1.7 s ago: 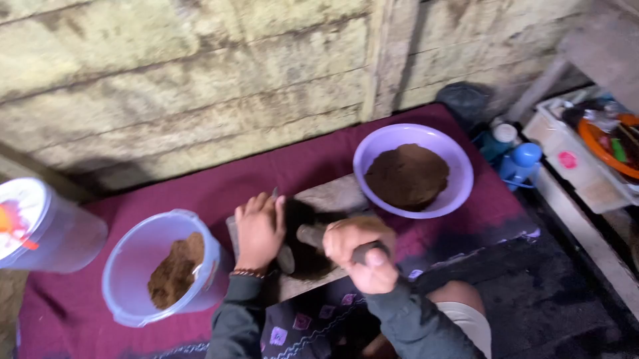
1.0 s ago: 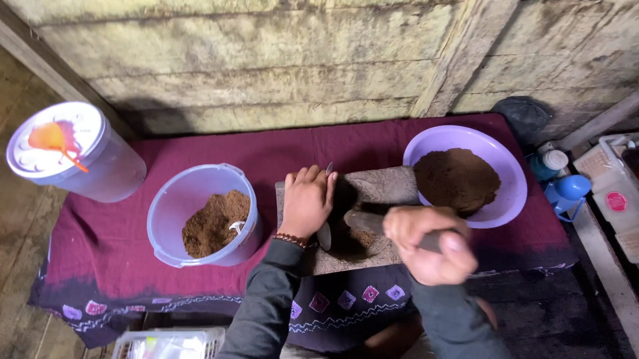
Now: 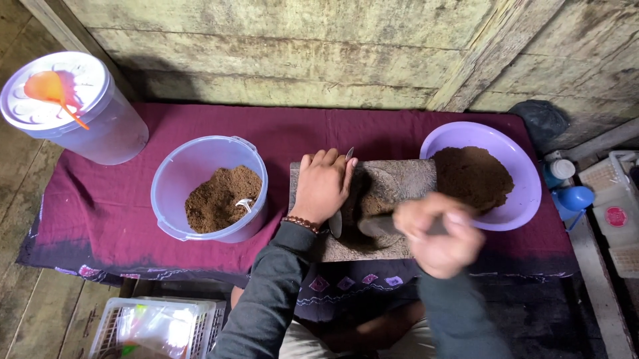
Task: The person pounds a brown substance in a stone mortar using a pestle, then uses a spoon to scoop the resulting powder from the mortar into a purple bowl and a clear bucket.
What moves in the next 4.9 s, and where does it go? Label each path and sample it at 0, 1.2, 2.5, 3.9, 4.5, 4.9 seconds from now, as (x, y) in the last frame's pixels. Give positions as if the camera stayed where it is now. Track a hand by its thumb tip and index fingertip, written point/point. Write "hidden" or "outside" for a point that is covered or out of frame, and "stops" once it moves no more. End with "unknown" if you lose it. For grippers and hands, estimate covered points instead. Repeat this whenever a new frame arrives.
dark cylindrical pestle: (399, 226) (402, 228) (395, 215) (379, 221) (417, 221) (391, 223)
right hand: (450, 223)/(424, 232) (458, 241)/(420, 243) (442, 213)/(411, 223) (409, 225)/(383, 233) (500, 246)/(446, 240) (440, 230)/(408, 234)

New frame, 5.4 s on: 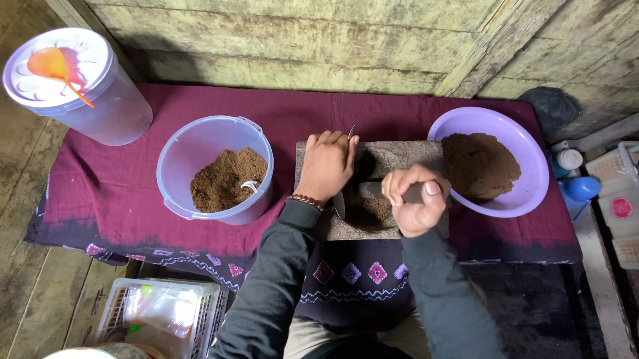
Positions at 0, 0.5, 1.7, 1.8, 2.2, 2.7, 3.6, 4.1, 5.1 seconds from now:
dark cylindrical pestle: (389, 190) (429, 214) (388, 199) (392, 204) (428, 206) (403, 203) (398, 202) (385, 202) (402, 204)
right hand: (427, 186)/(398, 197) (522, 247)/(461, 237) (433, 199)/(401, 207) (439, 210)/(406, 216) (538, 251)/(469, 238) (458, 212)/(423, 217) (441, 208)/(410, 215) (409, 207)/(383, 214) (458, 203)/(423, 213)

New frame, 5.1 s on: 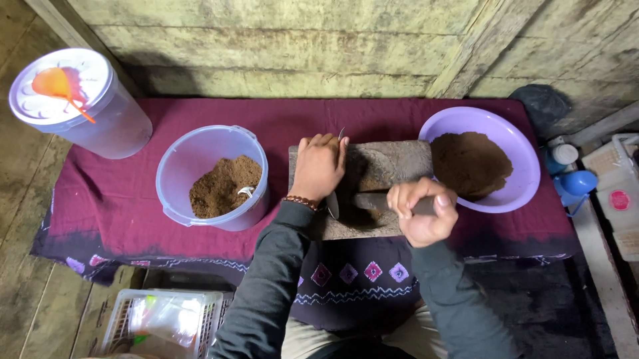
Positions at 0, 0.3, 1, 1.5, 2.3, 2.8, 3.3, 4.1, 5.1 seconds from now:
dark cylindrical pestle: (389, 202) (412, 215) (392, 210) (396, 176) (411, 195) (449, 155) (394, 129) (394, 126) (400, 123)
metal spoon: (334, 179) (335, 182) (335, 180) (334, 180) (335, 173) (333, 169) (337, 159) (348, 143) (355, 155)
left hand: (349, 141)/(339, 155) (350, 142)/(340, 156) (349, 141)/(340, 154) (347, 142)/(339, 154) (347, 135)/(337, 150) (344, 135)/(337, 149) (341, 127)/(341, 135) (357, 145)/(353, 146) (356, 161)/(364, 157)
right hand: (442, 199)/(410, 210) (499, 240)/(442, 237) (441, 219)/(404, 222) (452, 149)/(416, 169) (389, 189)/(399, 189) (452, 112)/(465, 122) (399, 83)/(407, 82) (394, 77)/(401, 83) (415, 78)/(419, 80)

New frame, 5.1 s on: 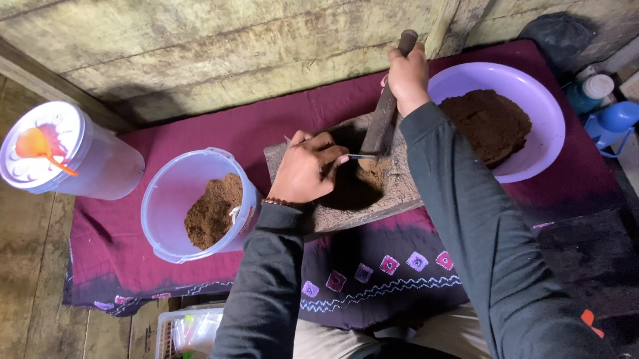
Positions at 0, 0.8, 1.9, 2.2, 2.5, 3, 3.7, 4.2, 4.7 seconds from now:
metal spoon: (337, 154) (332, 160) (329, 164) (329, 164) (329, 163) (327, 163) (330, 161) (339, 160) (339, 165)
left hand: (340, 160)/(347, 153) (331, 173)/(347, 163) (331, 175)/(345, 175) (328, 174)/(345, 175) (332, 175)/(344, 173) (333, 172)/(342, 174) (331, 169)/(342, 171) (339, 168)/(348, 160) (339, 175)/(348, 167)

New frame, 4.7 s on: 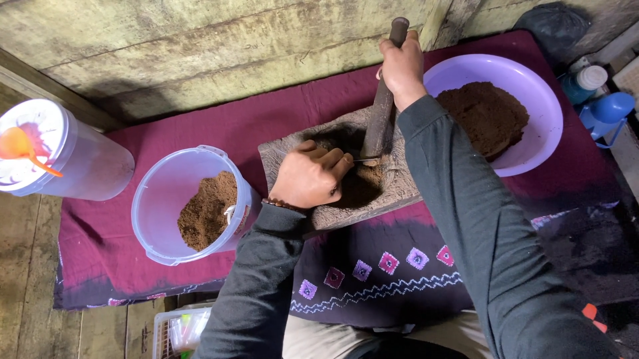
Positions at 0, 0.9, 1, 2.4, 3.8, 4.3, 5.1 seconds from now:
metal spoon: (337, 160) (332, 161) (321, 164) (321, 161) (324, 161) (329, 160) (320, 158)
left hand: (337, 169)/(346, 161) (339, 173)/(342, 168) (342, 177)/(342, 169) (329, 176)/(342, 170) (329, 177)/(337, 171) (334, 172)/(340, 173) (330, 170)/(331, 172)
right hand: (384, 40)/(391, 40) (384, 40)/(400, 27) (382, 41)/(394, 35) (381, 42)/(389, 39) (383, 40)/(391, 34) (378, 42)/(387, 47) (377, 42)/(385, 44)

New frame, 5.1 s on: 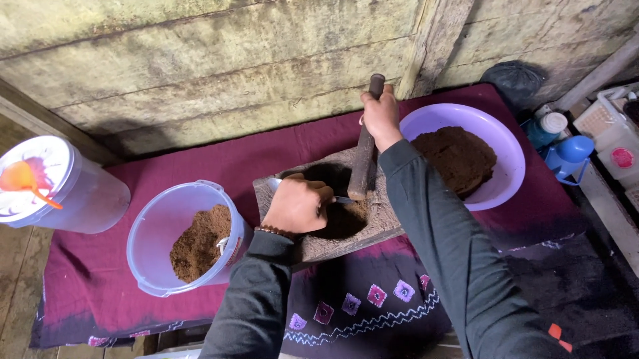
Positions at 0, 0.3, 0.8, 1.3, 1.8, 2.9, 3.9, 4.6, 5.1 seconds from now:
metal spoon: (313, 193) (311, 193) (311, 194) (312, 194) (313, 194) (313, 196) (319, 192) (325, 191) (326, 188)
left hand: (322, 205)/(323, 206) (324, 202)/(324, 205) (330, 199)/(323, 205) (327, 200)/(324, 205) (329, 198)/(324, 204) (330, 200)/(321, 207) (329, 204)/(325, 206) (342, 203)/(331, 202) (341, 200)/(335, 197)

